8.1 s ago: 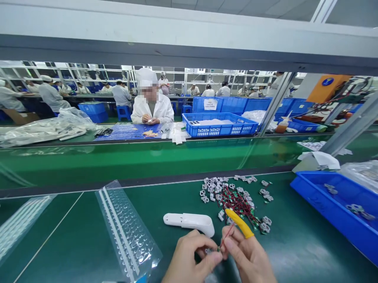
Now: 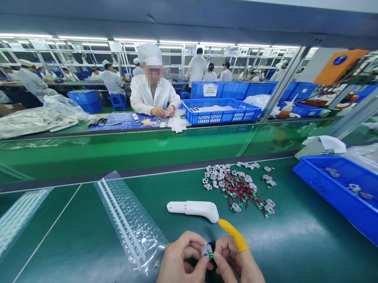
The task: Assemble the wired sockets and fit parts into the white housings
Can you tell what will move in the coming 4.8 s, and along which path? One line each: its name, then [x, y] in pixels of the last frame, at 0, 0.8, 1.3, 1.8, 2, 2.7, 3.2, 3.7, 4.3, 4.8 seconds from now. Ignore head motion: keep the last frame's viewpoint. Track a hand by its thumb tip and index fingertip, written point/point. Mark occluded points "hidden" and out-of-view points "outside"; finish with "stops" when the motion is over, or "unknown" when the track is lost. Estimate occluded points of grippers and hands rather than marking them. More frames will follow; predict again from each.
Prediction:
small grey plastic socket: [236, 208] [236, 208] [236, 208] [230, 226] [212, 262] [205, 250] [200, 251] [203, 249] [206, 246] [208, 251]
green board with red and black wires: hidden hidden hidden hidden hidden [241, 185] [236, 204] [211, 244] [217, 248] [213, 256]
left hand: [209, 260]/[205, 246] [214, 267]/[211, 253] [197, 226]/[194, 220] [212, 247]/[209, 234] [226, 278]/[222, 247] [211, 250]/[215, 240] [213, 253]/[215, 247] [214, 246]/[212, 258] [213, 253]/[212, 240] [213, 253]/[215, 244]

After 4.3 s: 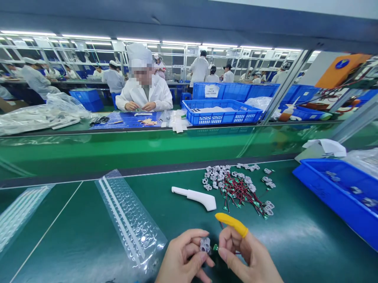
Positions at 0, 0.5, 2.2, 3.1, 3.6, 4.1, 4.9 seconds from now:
green board with red and black wires: [216, 248] [212, 255] hidden hidden hidden hidden hidden
small grey plastic socket: hidden hidden [267, 207] [202, 243] [202, 251] [197, 252] [205, 248]
green board with red and black wires: hidden [223, 218] [223, 218] [221, 220] [210, 251] [208, 251] [210, 256]
right hand: [217, 244]/[221, 247] [210, 249]/[217, 252] [268, 207]/[265, 208] [228, 222]/[226, 232] [221, 260]/[218, 256] [211, 248]/[213, 252] [209, 249]/[217, 254]

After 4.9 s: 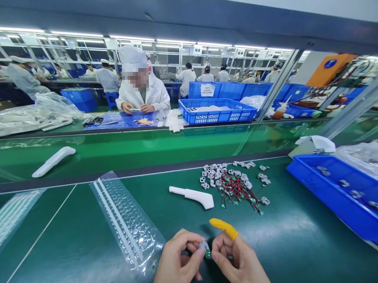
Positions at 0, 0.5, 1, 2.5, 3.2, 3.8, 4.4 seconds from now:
small grey plastic socket: [265, 200] [265, 200] [265, 200] [203, 247] [199, 245] [201, 239] [201, 244]
green board with red and black wires: hidden hidden hidden hidden [230, 206] [205, 248] [206, 249]
left hand: [206, 246]/[207, 243] [206, 254]/[202, 245] [207, 252]/[203, 238] [209, 252]/[207, 238] [203, 241]/[207, 238] [201, 238]/[201, 228] [206, 249]/[202, 239]
right hand: [208, 247]/[215, 252] [208, 246]/[211, 250] [213, 244]/[211, 238] [232, 202]/[220, 196] [236, 202]/[234, 204] [204, 248]/[211, 246] [208, 245]/[212, 245]

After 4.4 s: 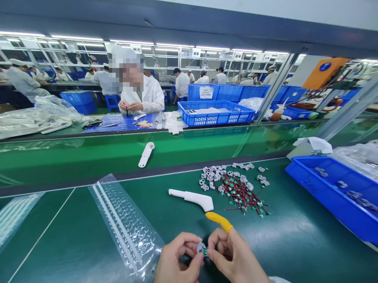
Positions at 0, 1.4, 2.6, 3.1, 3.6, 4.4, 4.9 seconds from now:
white plastic housing: [192, 197] [192, 197] [135, 185] [140, 188] stops
white plastic housing: [146, 154] [146, 154] [146, 154] [200, 151] [139, 190] [129, 209] [129, 209]
clear plastic sheet of lenses: [126, 227] [126, 227] [118, 224] [110, 224] [107, 244] [52, 279] [44, 280]
left hand: [206, 253]/[202, 242] [188, 233]/[191, 232] [101, 212]/[96, 198] [94, 214]/[86, 205] [97, 223]/[92, 206] [65, 234]/[65, 230] [80, 258]/[92, 249]
right hand: [208, 249]/[212, 249] [249, 198]/[250, 182] [144, 188]/[145, 192] [205, 143]/[198, 146] [158, 191]/[162, 176] unknown

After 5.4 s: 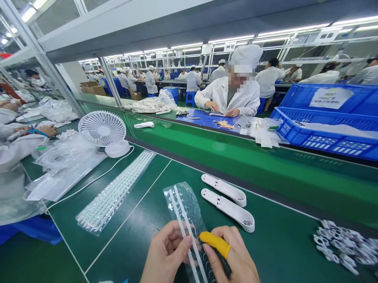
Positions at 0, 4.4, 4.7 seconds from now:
white plastic housing: [228, 209] [234, 217] [230, 200]
clear plastic sheet of lenses: [190, 234] [208, 211] [203, 207]
left hand: [196, 233]/[194, 233] [212, 211]/[203, 199] [205, 205]/[201, 198]

